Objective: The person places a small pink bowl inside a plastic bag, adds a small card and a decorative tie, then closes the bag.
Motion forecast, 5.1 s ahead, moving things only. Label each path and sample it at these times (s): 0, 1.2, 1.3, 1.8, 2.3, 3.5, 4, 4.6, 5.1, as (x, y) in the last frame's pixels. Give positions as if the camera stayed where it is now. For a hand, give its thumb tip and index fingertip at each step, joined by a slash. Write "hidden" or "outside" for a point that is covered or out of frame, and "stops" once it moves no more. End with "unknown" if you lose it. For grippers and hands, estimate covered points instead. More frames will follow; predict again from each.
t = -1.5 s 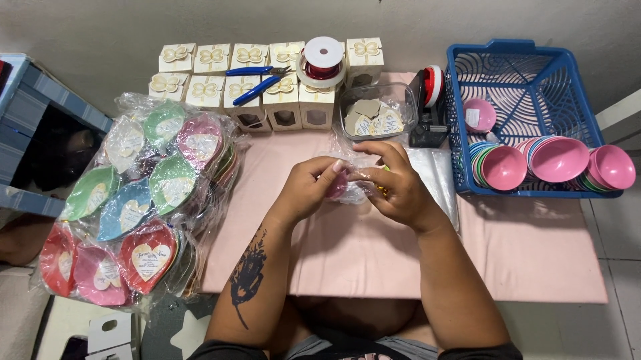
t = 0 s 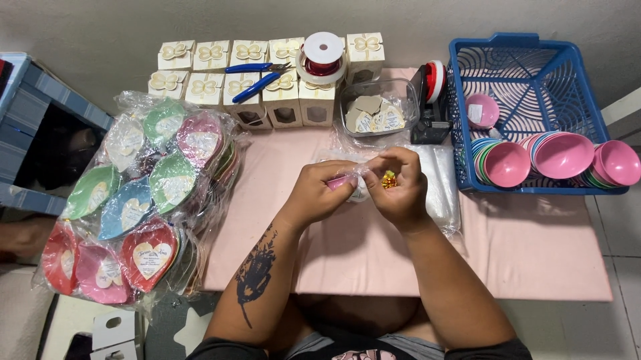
small pink bowl: (339, 182) (340, 177) (339, 176) (340, 177) (322, 163) (340, 176) (329, 172) stops
clear plastic bag: (356, 175) (353, 165) (353, 164) (357, 169) (330, 155) (355, 165) (343, 157) (347, 161) (347, 164)
left hand: (352, 183)/(362, 171) (350, 180)/(353, 154) (350, 180)/(352, 156) (350, 180)/(351, 160) (330, 158)/(337, 141) (352, 175)/(358, 155) (328, 167)/(337, 137) (342, 178)/(348, 150) (342, 176)/(351, 156)
right hand: (366, 170)/(384, 156) (359, 167)/(362, 148) (358, 171)/(362, 147) (368, 163)/(371, 159) (344, 182)/(337, 162) (357, 163)/(358, 162) (356, 169)/(367, 145) (359, 166)/(364, 156) (351, 169)/(351, 167)

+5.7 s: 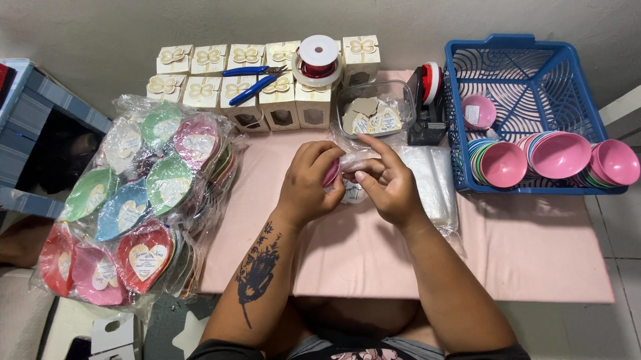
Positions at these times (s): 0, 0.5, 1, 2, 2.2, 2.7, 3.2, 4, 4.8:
clear plastic bag: (352, 163) (351, 169) (349, 172) (346, 173) (343, 176) (347, 178) (340, 177) (345, 178) (336, 166)
left hand: (337, 174)/(343, 154) (344, 176)/(347, 155) (348, 183)/(347, 155) (342, 178)/(344, 167) (342, 177)/(343, 167) (350, 183)/(349, 168) (339, 179)/(345, 174) (351, 188)/(352, 163) (333, 167)/(344, 153)
right hand: (360, 173)/(361, 135) (349, 169)/(354, 156) (356, 163)/(360, 158) (357, 169)/(349, 165) (349, 177)/(344, 166) (358, 174)/(353, 168) (351, 184)/(345, 173) (354, 176)/(358, 174) (342, 183)/(338, 164)

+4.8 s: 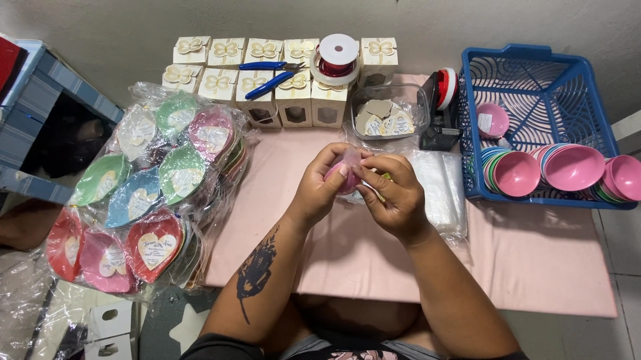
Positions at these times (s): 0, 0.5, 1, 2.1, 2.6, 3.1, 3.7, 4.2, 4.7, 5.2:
clear plastic bag: (352, 166) (357, 169) (364, 177) (361, 177) (361, 176) (355, 171) (353, 170) (347, 182) (353, 183) (357, 179)
left hand: (348, 167)/(359, 154) (354, 173)/(357, 162) (357, 179)/(361, 167) (358, 181)/(362, 165) (361, 181)/(366, 165) (347, 168)/(355, 169) (349, 165)/(352, 168) (355, 185)/(357, 189) (357, 188)/(363, 182) (362, 183)/(365, 169)
right hand: (357, 184)/(354, 165) (361, 174)/(362, 168) (362, 176)/(366, 172) (368, 169)/(367, 162) (369, 172)/(367, 168) (378, 176)/(384, 155) (362, 184)/(365, 165) (358, 186)/(352, 182) (365, 181)/(361, 184) (367, 177)/(368, 175)

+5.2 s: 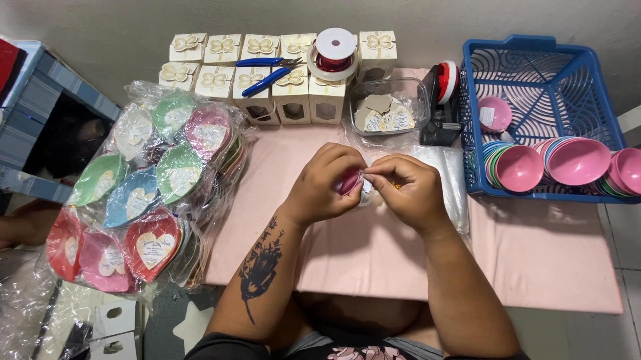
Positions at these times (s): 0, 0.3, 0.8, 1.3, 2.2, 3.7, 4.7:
small pink bowl: (348, 182) (349, 184) (349, 182) (348, 162) (340, 177) (350, 184) (346, 170)
clear plastic bag: (358, 177) (361, 178) (361, 175) (363, 165) (352, 174) stops
left hand: (362, 181)/(366, 166) (364, 178)/(367, 162) (366, 189)/(368, 163) (330, 155)/(345, 138) (357, 178)/(353, 172) (364, 172)/(365, 170) (362, 173)/(356, 155)

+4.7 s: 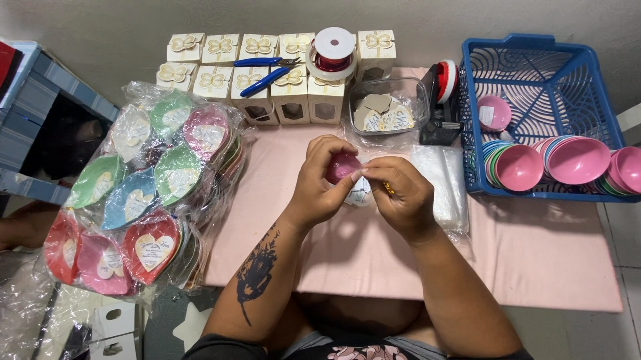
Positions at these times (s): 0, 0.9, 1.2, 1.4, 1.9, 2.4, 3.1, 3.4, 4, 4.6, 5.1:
small pink bowl: (344, 169) (343, 175) (347, 196) (349, 202) (355, 202) (355, 203) (343, 224) (353, 200) (354, 195) (351, 191) (351, 191)
clear plastic bag: (354, 173) (353, 172) (354, 188) (354, 194) (360, 193) (360, 195) (347, 215) (358, 190) (363, 184) (356, 183) (356, 184)
small white card: hidden (336, 175) (342, 198) (346, 213) (353, 207) (352, 210) (341, 228) (352, 206) (349, 203) stops
left hand: (359, 171)/(353, 153) (364, 181)/(358, 159) (359, 192)/(349, 177) (366, 191)/(365, 182) (367, 189)/(367, 187) (366, 181)/(363, 187) (369, 212)/(360, 218) (368, 183)/(365, 183) (369, 183)/(367, 184) (360, 169)/(357, 174) (361, 170)/(359, 175)
right hand: (364, 170)/(361, 174) (368, 169)/(370, 174) (361, 176)/(360, 178) (364, 176)/(362, 176) (370, 170)/(375, 163) (411, 143)/(413, 132) (364, 205)/(357, 194) (367, 169)/(378, 176) (373, 161)/(378, 171) (401, 178)/(398, 171) (397, 184)/(392, 179)

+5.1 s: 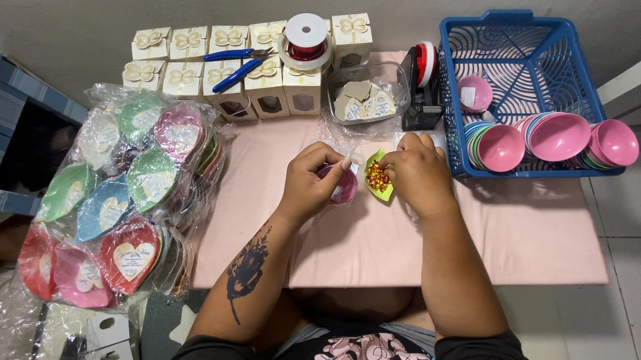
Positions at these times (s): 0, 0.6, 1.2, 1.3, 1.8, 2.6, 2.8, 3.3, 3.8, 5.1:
small pink bowl: (340, 184) (341, 188) (341, 186) (342, 188) (341, 196) (342, 197) (342, 194) (342, 182) (342, 179) (342, 187)
small white card: (337, 193) (338, 197) (338, 194) (341, 196) (337, 203) (336, 206) hidden hidden hidden (340, 198)
metallic twist tie: hidden hidden (356, 160) (351, 163) (354, 174) (354, 175) (353, 173) (353, 164) stops
left hand: (349, 161)/(347, 166) (352, 166)/(350, 170) (344, 156)/(348, 160) (345, 158)/(349, 162) (350, 167)/(354, 174) (350, 172)/(352, 181) (350, 170)/(352, 177) (349, 167)/(352, 161) stops
right hand: (388, 173)/(382, 168) (386, 174)/(385, 170) (363, 162)/(361, 155) (354, 168)/(353, 161) (356, 180)/(364, 136) (355, 181)/(356, 168) (355, 177)/(358, 166) (354, 165)/(360, 158) (356, 163)/(364, 158) (358, 164)/(357, 157)

